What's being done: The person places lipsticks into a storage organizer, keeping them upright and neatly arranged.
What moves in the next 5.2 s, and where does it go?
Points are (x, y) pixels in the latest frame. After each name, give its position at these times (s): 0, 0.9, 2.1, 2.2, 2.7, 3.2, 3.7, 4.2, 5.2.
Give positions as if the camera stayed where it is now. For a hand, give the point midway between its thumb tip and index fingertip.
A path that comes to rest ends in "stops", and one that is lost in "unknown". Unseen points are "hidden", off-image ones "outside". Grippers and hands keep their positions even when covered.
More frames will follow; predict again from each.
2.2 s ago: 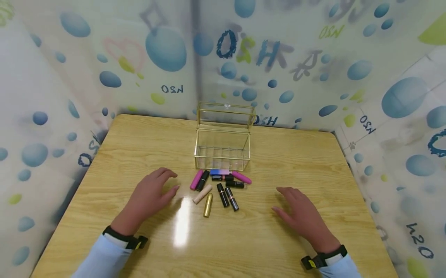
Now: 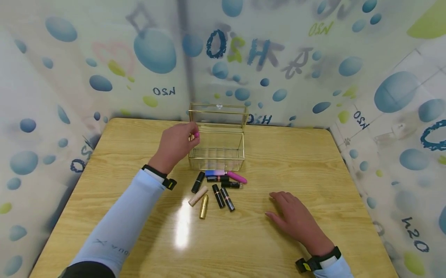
magenta lipstick: (197, 135) hidden (196, 147) stops
dark navy lipstick: (228, 199) (228, 199) (228, 199) (228, 199) (228, 199) (223, 192) (225, 173) (206, 139) (203, 145)
left hand: (193, 138) (191, 147) (160, 167) (160, 169) (164, 171) (162, 172) (162, 172) (161, 175) (160, 177)
right hand: (264, 205) (264, 207) (257, 197) (256, 197) (228, 189) (220, 193) (218, 167) (202, 138) (202, 146)

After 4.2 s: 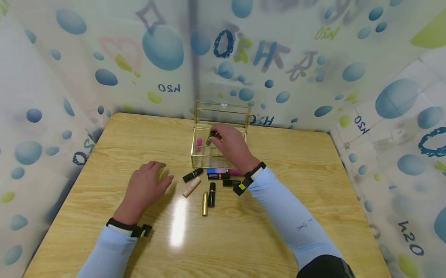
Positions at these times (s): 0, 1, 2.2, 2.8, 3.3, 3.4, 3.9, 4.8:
black lipstick with thin band: (193, 175) (193, 175) (193, 175) (189, 175) (197, 177) (197, 177) (196, 171) (217, 138)
left hand: (164, 171) (162, 173) (164, 174) (185, 174) (197, 175) (197, 175) (198, 170) (214, 137)
right hand: (206, 136) (205, 144) (264, 177) (264, 182) (265, 184) stops

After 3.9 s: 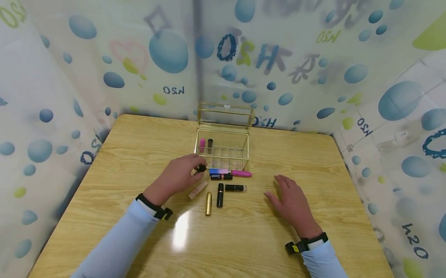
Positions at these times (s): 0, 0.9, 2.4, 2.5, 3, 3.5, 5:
black lipstick with thin band: (199, 169) (219, 139) (217, 146) stops
black lipstick with gold trim: (220, 195) (220, 195) (220, 195) (220, 195) (220, 195) (220, 195) (217, 185)
left hand: (201, 170) (217, 137) (213, 143) (213, 143) (173, 156) (160, 170) (165, 171)
right hand: (268, 186) (269, 186) (268, 188) (268, 188) (265, 187) (258, 185) (213, 185)

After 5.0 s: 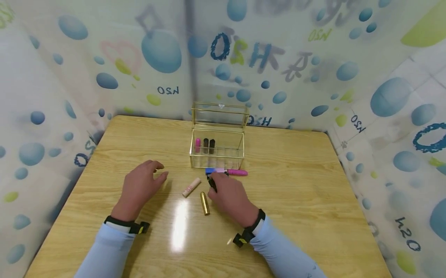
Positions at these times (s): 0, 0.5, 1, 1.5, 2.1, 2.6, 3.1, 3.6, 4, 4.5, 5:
black lipstick with gold trim: (213, 185) (229, 138) (220, 141) (220, 146) stops
pale pink lipstick: (192, 187) (192, 187) (192, 187) (192, 187) (192, 187) (192, 187) (192, 187) (192, 187) (192, 187) (196, 183) (201, 179)
left hand: (160, 171) (161, 170) (159, 166) (160, 168) (159, 169) (159, 169) (159, 169) (161, 169) (183, 176) (191, 184) (198, 181)
right hand: (209, 185) (225, 135) (217, 140) (218, 145) (219, 147) (225, 142) (261, 164) (261, 176) (260, 177) (262, 179) (262, 180)

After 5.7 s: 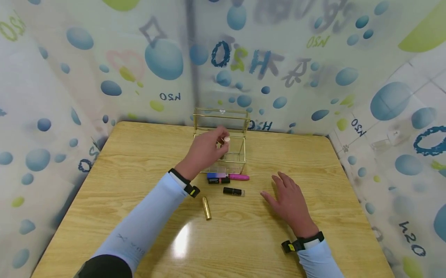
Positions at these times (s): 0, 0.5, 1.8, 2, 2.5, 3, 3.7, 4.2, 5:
pale pink lipstick: (226, 141) (231, 141) hidden hidden (230, 152) stops
black lipstick with clear end: (233, 192) (233, 192) (233, 192) (233, 192) (233, 192) (233, 192) (233, 192) (234, 191) (242, 171)
left hand: (224, 142) (230, 142) (227, 150) (226, 148) (190, 146) (162, 169) unknown
right hand: (264, 186) (265, 187) (266, 189) (265, 189) (265, 188) (263, 187) (253, 190) (235, 193) (241, 169)

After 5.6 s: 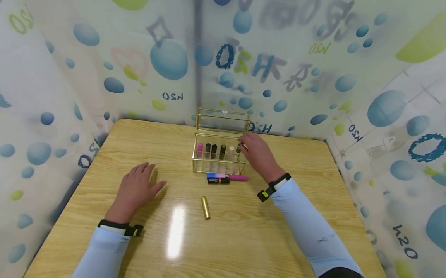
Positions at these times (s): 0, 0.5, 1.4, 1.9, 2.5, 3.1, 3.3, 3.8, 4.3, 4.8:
gold bullet-shaped lipstick: (206, 208) (206, 208) (206, 208) (206, 208) (206, 208) (206, 208) (206, 208) (206, 207) (209, 203) (198, 178)
left hand: (155, 174) (155, 174) (154, 175) (155, 175) (156, 176) (162, 179) (179, 186) (201, 200) (197, 201) (195, 176)
right hand: (235, 145) (234, 145) (234, 153) (234, 151) (258, 177) (259, 185) (258, 185) (260, 188) stops

